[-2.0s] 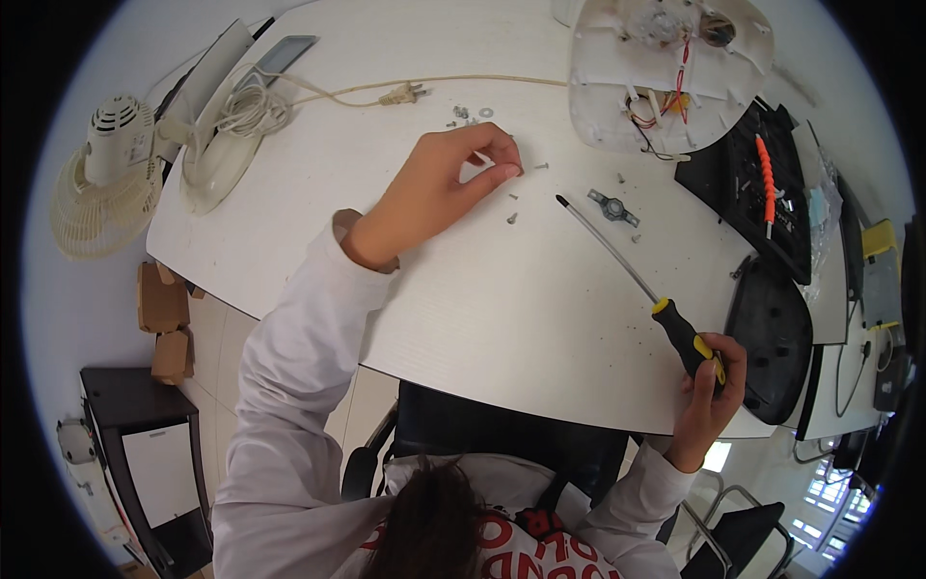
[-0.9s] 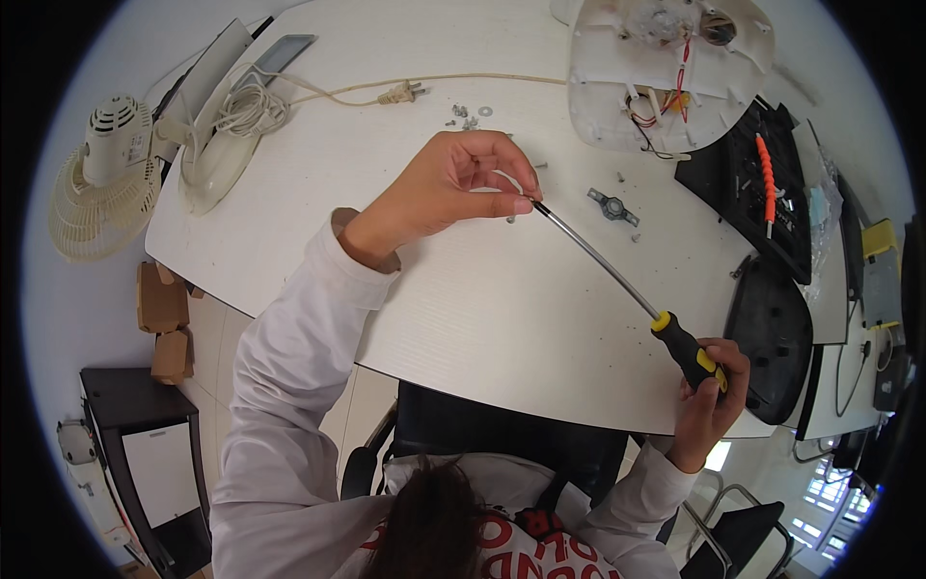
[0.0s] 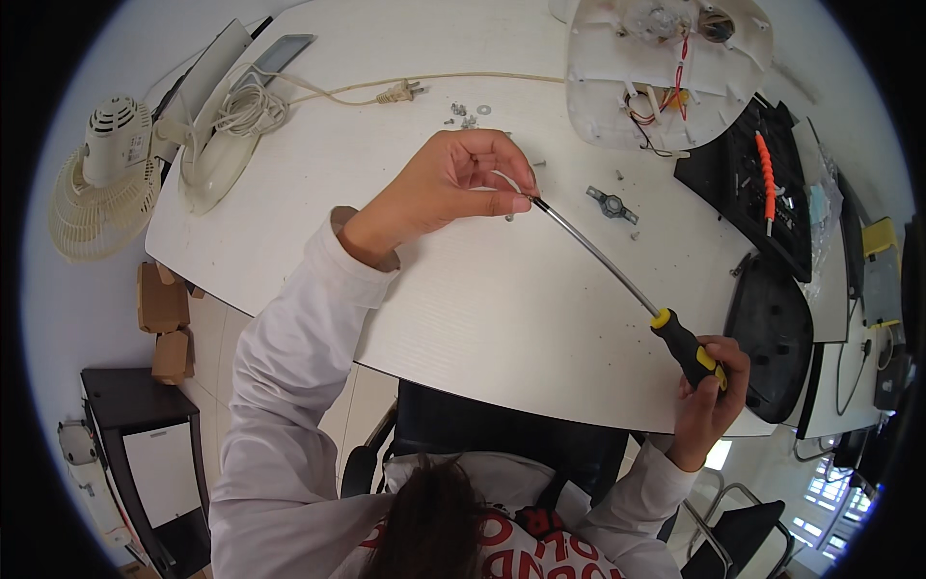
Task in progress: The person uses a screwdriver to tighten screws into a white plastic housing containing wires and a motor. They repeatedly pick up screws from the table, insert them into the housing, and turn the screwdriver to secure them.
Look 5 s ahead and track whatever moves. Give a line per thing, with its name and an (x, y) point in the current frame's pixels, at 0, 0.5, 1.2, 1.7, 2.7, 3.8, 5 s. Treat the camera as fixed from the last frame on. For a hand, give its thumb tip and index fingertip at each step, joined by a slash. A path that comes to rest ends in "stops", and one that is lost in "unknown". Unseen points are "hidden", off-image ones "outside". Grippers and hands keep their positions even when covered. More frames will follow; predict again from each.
black and yellow screwdriver: (650, 312) (646, 313) (638, 317) (636, 314) (635, 315) (728, 258) (702, 232)
small metal screw: (530, 197) (523, 203) (516, 221) (518, 203) (515, 207) (675, 82) (645, 59)
left hand: (523, 210)/(519, 188) (515, 214)/(511, 195) (507, 230)/(506, 217) (509, 216)/(516, 195) (505, 221)/(505, 207) (620, 18)/outside (640, 34)/outside

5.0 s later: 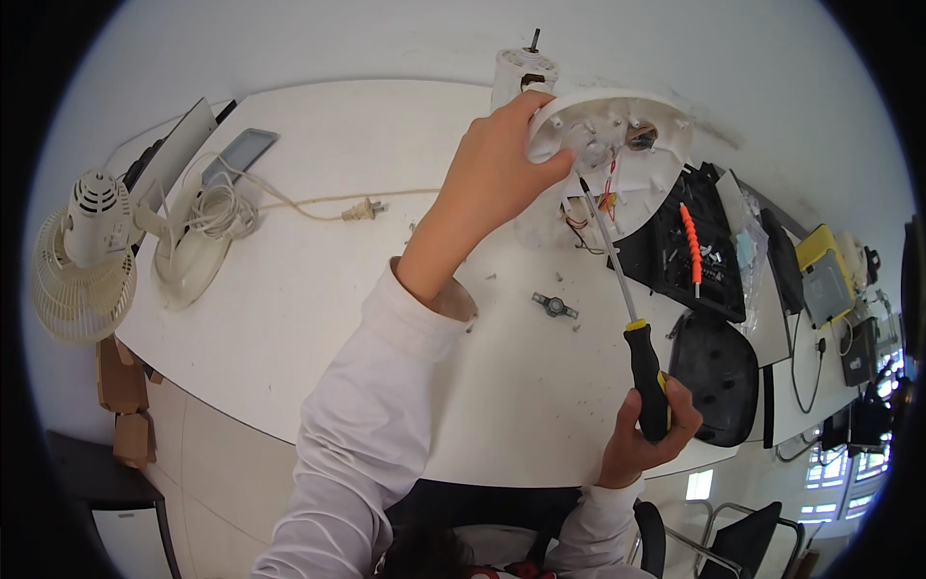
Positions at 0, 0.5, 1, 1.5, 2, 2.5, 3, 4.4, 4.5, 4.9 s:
black and yellow screwdriver: (634, 316) (634, 312) (619, 310) stops
left hand: (575, 156)/(554, 109) (579, 160)/(556, 111) (575, 160)/(551, 109) (572, 163)/(552, 111) (572, 165)/(553, 112) stops
right hand: (627, 394)/(670, 384) (628, 387)/(674, 381) (601, 389)/(657, 374) (627, 386)/(646, 378) (605, 388)/(641, 375) (589, 401)/(653, 369) (620, 398)/(655, 365) (639, 400)/(641, 368) stops

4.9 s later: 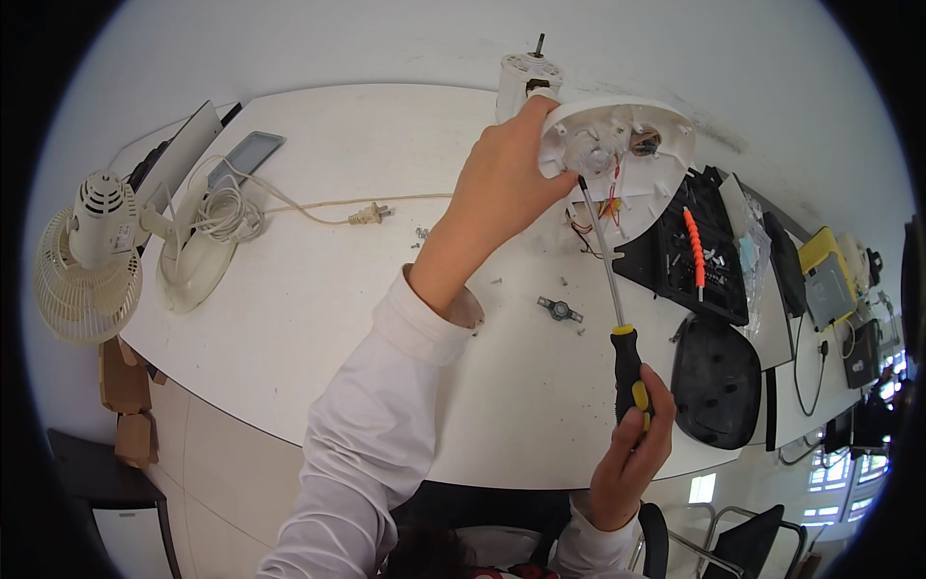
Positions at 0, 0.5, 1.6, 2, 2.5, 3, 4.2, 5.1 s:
black and yellow screwdriver: (621, 318) (624, 319) (630, 317) (645, 312) (643, 313) (637, 315) (639, 312) (645, 312)
right hand: (644, 407)/(648, 369) (646, 403)/(650, 367) (629, 400)/(663, 367) (639, 399)/(672, 369) (638, 405)/(684, 376) (634, 407)/(684, 375) (659, 401)/(677, 375) (646, 401)/(689, 374)

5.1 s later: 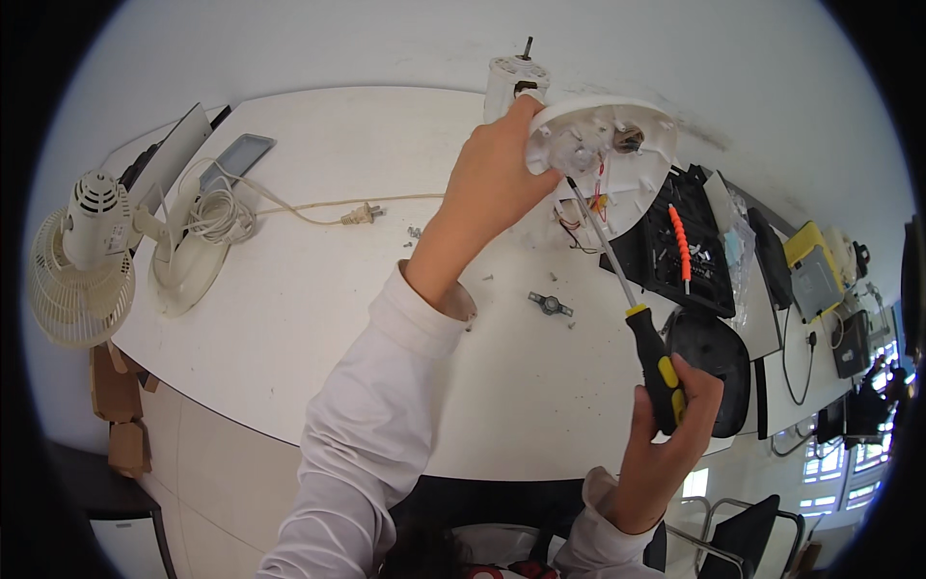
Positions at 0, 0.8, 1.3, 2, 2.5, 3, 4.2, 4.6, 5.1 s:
small metal screw: (567, 175) (535, 257) (535, 257) hidden hidden hidden hidden hidden hidden
right hand: (638, 389)/(679, 360) (662, 388)/(669, 355) (662, 386)/(666, 359) (660, 385)/(664, 356) (659, 382)/(665, 352) (652, 385)/(661, 354) (650, 386)/(656, 361) (648, 382)/(662, 350) (625, 396)/(654, 359)

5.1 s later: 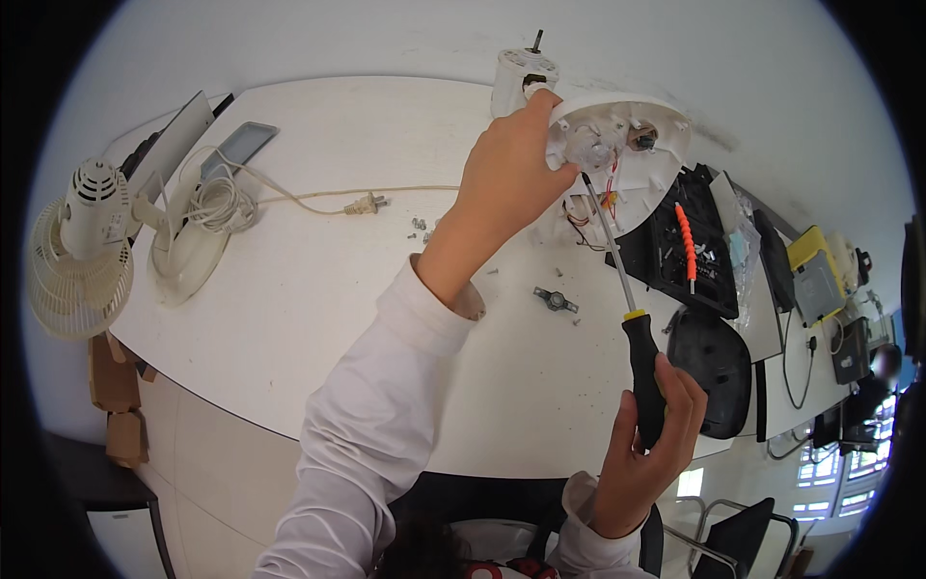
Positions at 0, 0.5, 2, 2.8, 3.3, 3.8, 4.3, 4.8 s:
right hand: (630, 395)/(661, 359) (645, 395)/(667, 358) (647, 390)/(684, 356) (667, 374)/(698, 336) (660, 378)/(685, 349) (633, 383)/(677, 351) (624, 379)/(665, 344) (669, 360)/(667, 338)

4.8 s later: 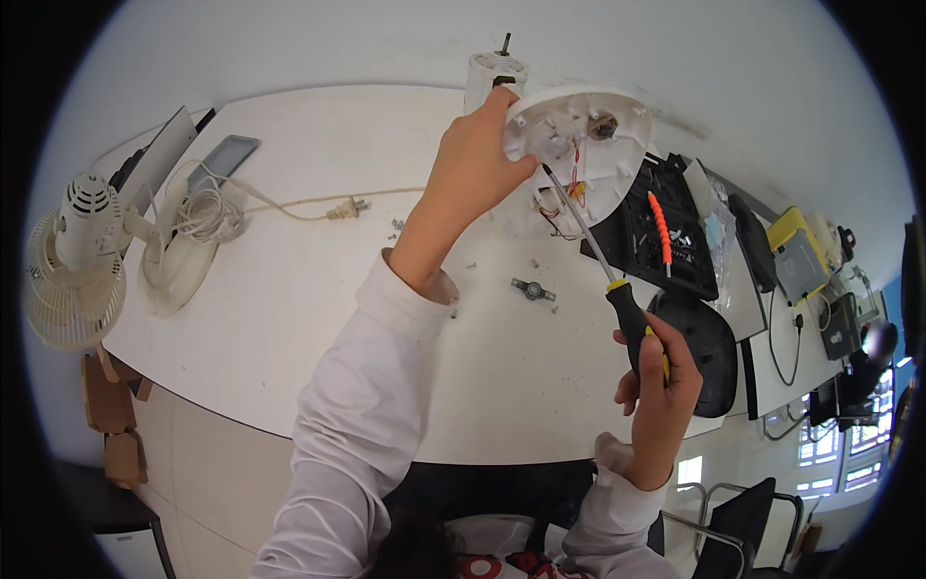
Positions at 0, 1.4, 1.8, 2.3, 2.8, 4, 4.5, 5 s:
black and yellow screwdriver: (613, 281) (605, 286) (585, 291) (599, 308) (639, 328) hidden (626, 336) (627, 336)
left hand: (538, 160)/(518, 111) (539, 159)/(520, 113) (537, 158)/(518, 111) (544, 165)/(536, 107) (534, 162)/(540, 159) (546, 257)/(540, 260) (541, 258)/(542, 256) (504, 294)/(511, 281)
right hand: (645, 336)/(642, 316) (615, 346)/(636, 321) (636, 340)/(597, 328) (634, 362)/(595, 355) (661, 373)/(640, 359) unknown

